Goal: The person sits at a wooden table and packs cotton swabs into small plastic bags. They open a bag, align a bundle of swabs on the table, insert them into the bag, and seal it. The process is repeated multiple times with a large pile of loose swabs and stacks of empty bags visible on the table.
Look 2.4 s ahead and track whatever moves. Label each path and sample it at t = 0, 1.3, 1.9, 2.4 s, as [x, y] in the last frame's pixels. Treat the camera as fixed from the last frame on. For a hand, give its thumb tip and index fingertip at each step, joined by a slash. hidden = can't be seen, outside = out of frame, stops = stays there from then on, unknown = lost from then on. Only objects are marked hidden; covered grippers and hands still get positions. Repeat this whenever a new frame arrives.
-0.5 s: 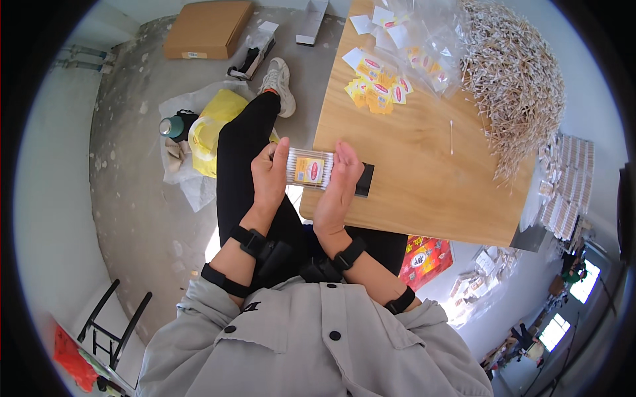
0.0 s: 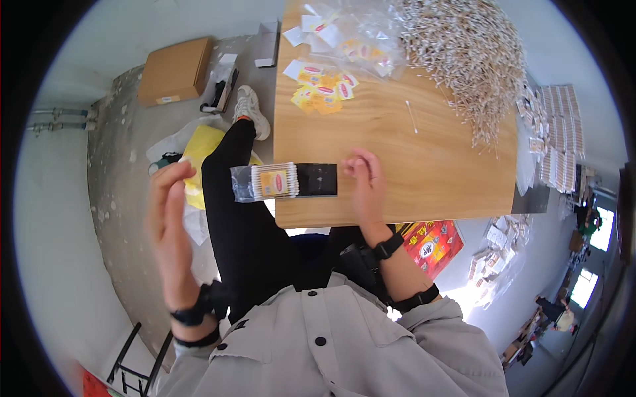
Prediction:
single wooden cotton swab: [411, 116] [411, 116] [398, 143] [396, 164]
a few wooden cotton swabs: hidden hidden [407, 109] [393, 119]
left hand: [178, 191]/[186, 168] [545, 315]/[559, 300] [394, 171]/[398, 134] [389, 193]/[392, 157]
right hand: [357, 159]/[352, 149] [410, 127]/[416, 120] [419, 119]/[421, 113] [406, 121]/[408, 116]

